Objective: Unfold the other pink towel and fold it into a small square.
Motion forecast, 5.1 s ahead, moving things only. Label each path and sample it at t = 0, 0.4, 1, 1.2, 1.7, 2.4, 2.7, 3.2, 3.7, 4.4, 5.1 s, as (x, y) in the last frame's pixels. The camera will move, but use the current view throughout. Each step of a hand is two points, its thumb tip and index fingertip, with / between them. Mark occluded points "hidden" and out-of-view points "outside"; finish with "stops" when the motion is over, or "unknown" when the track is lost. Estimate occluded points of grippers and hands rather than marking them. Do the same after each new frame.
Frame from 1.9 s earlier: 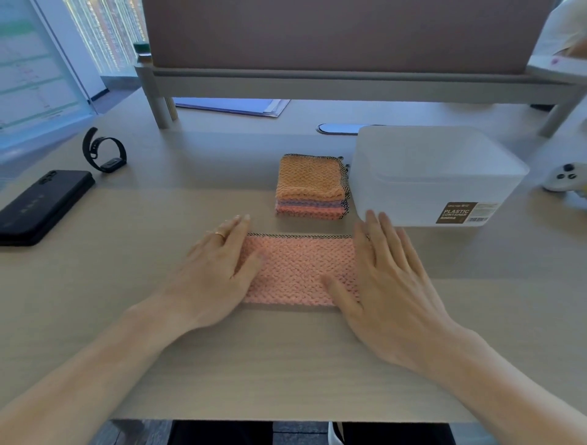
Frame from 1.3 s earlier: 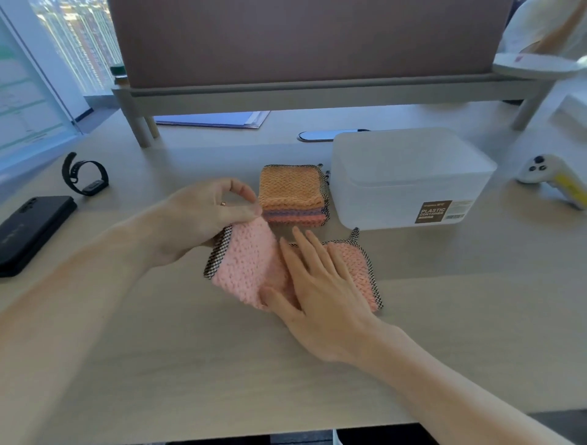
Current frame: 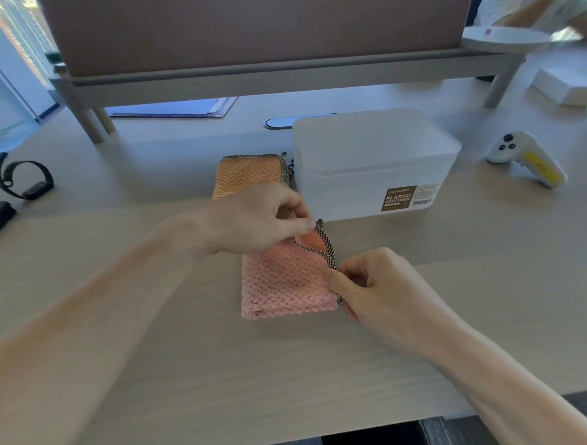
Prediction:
pink knitted towel: (287, 277) (287, 269) (289, 277) (296, 276) (279, 271) (276, 271) (280, 273) (224, 136) (202, 92) (216, 146) (227, 156)
stack of folded towels: (249, 176) (249, 176) (249, 176) (249, 176) (249, 176) (249, 176) (249, 176) (249, 176) (249, 176) (249, 176) (233, 198)
left hand: (315, 224)/(310, 235) (309, 225)/(309, 225) (316, 237)/(309, 227) (314, 238)/(311, 214) (261, 254)/(233, 235) (281, 269)/(267, 223) (292, 284)/(291, 245) (233, 199)/(249, 148) (224, 146)/(225, 114) (234, 178)/(235, 156) (236, 183)/(236, 160)
right hand: (325, 268)/(363, 309) (327, 269)/(359, 307) (326, 274)/(359, 307) (321, 253)/(342, 257) (313, 274)/(324, 219) (295, 286)/(295, 232) (298, 284)/(296, 232) (278, 206)/(306, 149) (264, 115)/(251, 103) (287, 153)/(275, 153) (256, 187)/(262, 169)

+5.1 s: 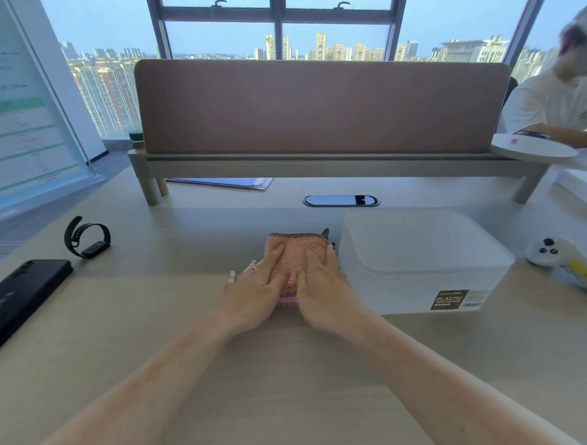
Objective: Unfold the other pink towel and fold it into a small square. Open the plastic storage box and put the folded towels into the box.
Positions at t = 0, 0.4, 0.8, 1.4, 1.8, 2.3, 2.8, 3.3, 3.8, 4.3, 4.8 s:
pink knitted towel: (296, 259) (243, 269) (270, 283) (284, 257) (284, 257) (284, 257) (284, 257) (244, 255) (243, 258) (300, 120) (407, 205)
stack of folded towels: (290, 292) (231, 307) (263, 305) (309, 309) (309, 309) (309, 309) (309, 309) (213, 298) (220, 291) (289, 170) (422, 245)
translucent plastic storage box with hinged lid: (420, 261) (420, 261) (420, 261) (423, 264) (405, 274) (392, 265) (389, 285) stops
left hand: (285, 267)/(284, 242) (232, 272)/(231, 247) (270, 272)/(263, 243) (412, 275)/(391, 248) (365, 245)/(347, 220) (321, 195)/(337, 193) (289, 188)/(275, 173) (239, 274)/(222, 292) (246, 261)/(232, 262) (284, 115)/(260, 111) (372, 204)/(343, 207)
right hand: (306, 276)/(310, 255) (256, 293)/(257, 277) (298, 278)/(292, 230) (498, 237)/(484, 257) (484, 196)/(465, 233) (454, 159)/(412, 183) (433, 172)/(424, 180) (213, 289)/(243, 264) (234, 291)/(254, 258) (323, 145)/(325, 164) (411, 215)/(420, 195)

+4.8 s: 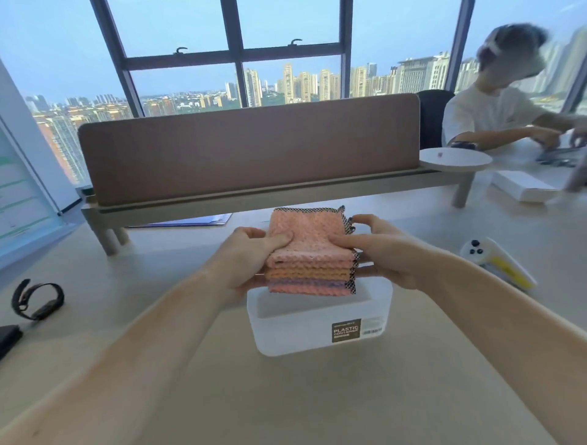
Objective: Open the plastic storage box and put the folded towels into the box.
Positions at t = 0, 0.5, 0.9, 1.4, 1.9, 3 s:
pink knitted towel: (310, 237) (315, 283) (313, 285) (313, 289) (318, 289) (303, 291)
stack of folded towels: (310, 275) (318, 310) (316, 307) hidden hidden (306, 314)
translucent plastic storage box with hinged lid: (319, 317) (319, 317) (319, 317) (319, 317) (319, 317) (311, 306)
left hand: (294, 235)/(276, 239) (289, 282)/(269, 264) (286, 289)/(270, 270) (300, 316)/(310, 278) (330, 307)/(340, 276) (210, 240)/(251, 250)
right hand: (329, 241)/(343, 219) (332, 279)/(346, 249) (323, 291)/(334, 276) (326, 312)/(332, 280) (340, 288)/(340, 289) (396, 210)/(367, 242)

